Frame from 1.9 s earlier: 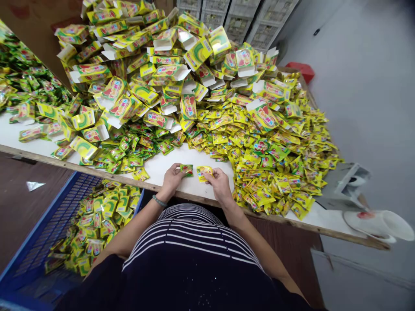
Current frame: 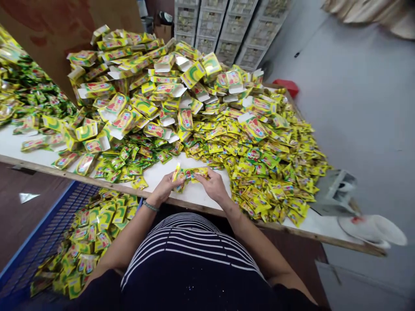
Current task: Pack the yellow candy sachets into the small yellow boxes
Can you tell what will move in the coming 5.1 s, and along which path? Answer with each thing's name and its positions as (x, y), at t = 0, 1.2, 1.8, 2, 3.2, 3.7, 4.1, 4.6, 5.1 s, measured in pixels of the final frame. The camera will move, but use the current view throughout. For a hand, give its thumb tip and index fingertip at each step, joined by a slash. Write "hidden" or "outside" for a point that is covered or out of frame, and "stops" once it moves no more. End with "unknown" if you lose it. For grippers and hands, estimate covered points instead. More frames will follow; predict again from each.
small yellow box: (177, 175) (191, 187) (190, 189) (190, 190) (190, 190) (189, 190) (191, 190) (190, 190) hidden
left hand: (185, 180)/(186, 177) (198, 185)/(196, 181) (195, 185)/(195, 182) (192, 186)/(192, 182) (190, 184)/(184, 178) (190, 185)/(185, 178) (191, 186)/(187, 177) (190, 184)/(190, 181) (108, 182)/(102, 182)
right hand: (196, 172)/(197, 173) (198, 177)/(203, 181) (194, 176)/(192, 178) (191, 178)/(189, 179) (192, 179)/(192, 181) (194, 181)/(190, 181) (196, 179)/(191, 181) (194, 184)/(189, 180) (219, 137)/(219, 125)

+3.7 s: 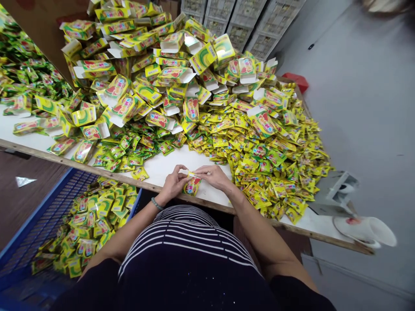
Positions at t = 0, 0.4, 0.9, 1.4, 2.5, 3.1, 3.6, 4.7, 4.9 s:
small yellow box: (191, 109) (191, 109) (191, 109) (191, 109) (191, 109) (191, 109) (191, 109) (188, 153) (188, 150)
bunch of yellow and green sachets: hidden hidden hidden hidden (194, 161) (190, 177) (194, 175) (204, 175) (203, 176)
left hand: (192, 178)/(187, 171) (193, 179)/(189, 170) (191, 177)/(192, 174) (107, 171)/(100, 171) (185, 156)/(184, 162) (193, 178)/(187, 176) (191, 174)/(185, 172) (192, 153)/(180, 152) (194, 154)/(184, 151)
right hand: (196, 175)/(192, 174) (198, 173)/(193, 174) (195, 177)/(190, 173) (225, 130)/(227, 116) (208, 159)/(206, 160) (197, 174)/(196, 175) (199, 173)/(204, 171) (199, 175)/(201, 176) (200, 175)/(202, 174)

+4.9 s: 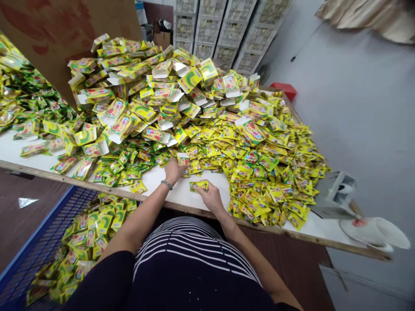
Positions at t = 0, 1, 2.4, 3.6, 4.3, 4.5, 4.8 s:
small yellow box: (184, 161) (190, 192) stops
bunch of yellow and green sachets: (199, 186) (193, 178) (191, 181) hidden hidden hidden hidden
left hand: (190, 164)/(180, 162) (193, 190)/(190, 184) (192, 192)/(190, 188) (187, 188)/(184, 184) stops
right hand: (196, 185)/(198, 184) (193, 177)/(194, 174) (190, 181)/(191, 185) (192, 184)/(190, 177) (192, 182)/(189, 184) stops

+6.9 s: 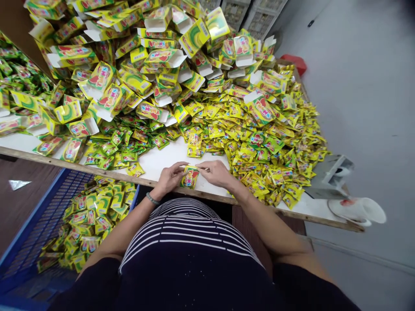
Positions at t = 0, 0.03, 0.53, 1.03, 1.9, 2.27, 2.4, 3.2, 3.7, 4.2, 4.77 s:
small yellow box: (189, 177) (190, 177) (189, 178) (136, 182) hidden hidden hidden hidden hidden hidden hidden
small yellow box: (150, 111) (150, 111) (150, 111) (150, 111) (150, 111) (150, 111) (150, 111) (154, 113) (173, 137) (186, 169) (192, 171)
bunch of yellow and green sachets: hidden hidden hidden hidden (203, 161) (191, 166) (190, 170) (197, 178) (201, 168) (203, 162) (201, 159)
left hand: (188, 172)/(189, 164) (188, 173)/(189, 164) (187, 172)/(189, 169) (143, 176)/(142, 176) (172, 152)/(167, 150) (189, 161)/(184, 163) (190, 161)/(187, 166) (158, 128)/(163, 114) (170, 145)/(169, 140) (189, 165)/(184, 162) (195, 171)/(191, 165)
right hand: (200, 170)/(193, 169) (199, 171)/(193, 168) (193, 170)/(190, 168) (194, 154)/(192, 147) (206, 153)/(202, 149) (197, 160)/(195, 159) (194, 161)/(192, 160) (197, 176)/(197, 177) (201, 168)/(201, 170) (201, 157)/(202, 159) (199, 158)/(199, 154)

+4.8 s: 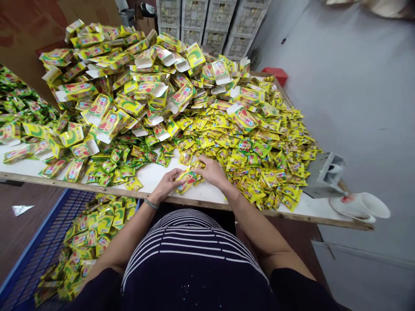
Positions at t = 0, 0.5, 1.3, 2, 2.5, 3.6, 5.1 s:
small yellow box: (185, 181) (182, 188) (181, 188) (183, 187) (182, 187) (137, 192) hidden
bunch of yellow and green sachets: (195, 168) (186, 172) hidden hidden hidden hidden hidden
left hand: (189, 180)/(186, 176) (187, 181)/(185, 180) (182, 182)/(180, 171) (184, 181)/(182, 179) (183, 182)/(178, 173) (141, 183)/(140, 180) (192, 175)/(185, 173)
right hand: (193, 168)/(193, 164) (186, 173)/(184, 169) (182, 178)/(181, 178) (187, 179)/(185, 176) (184, 177)/(183, 177) (199, 174)/(201, 171) (188, 177)/(189, 173)

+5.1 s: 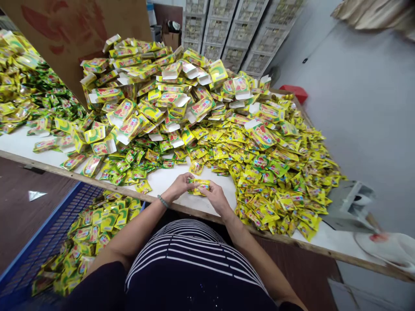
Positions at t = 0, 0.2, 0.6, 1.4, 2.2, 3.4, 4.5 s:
small yellow box: hidden hidden (179, 136) (189, 183) (196, 195) (191, 195) (192, 197)
bunch of yellow and green sachets: (200, 187) (204, 187) (206, 189) (209, 182) (201, 182) hidden hidden
left hand: (203, 185)/(195, 182) (200, 171)/(193, 165) (184, 142)/(184, 134) (183, 187)/(182, 176) (203, 197)/(204, 188) (194, 192)/(189, 183) (194, 192)/(186, 183)
right hand: (199, 186)/(199, 183) (202, 187)/(203, 186) (205, 189)/(206, 187) (205, 180)/(209, 182) (202, 182)/(198, 178) (195, 181)/(195, 183) (193, 185)/(193, 186)

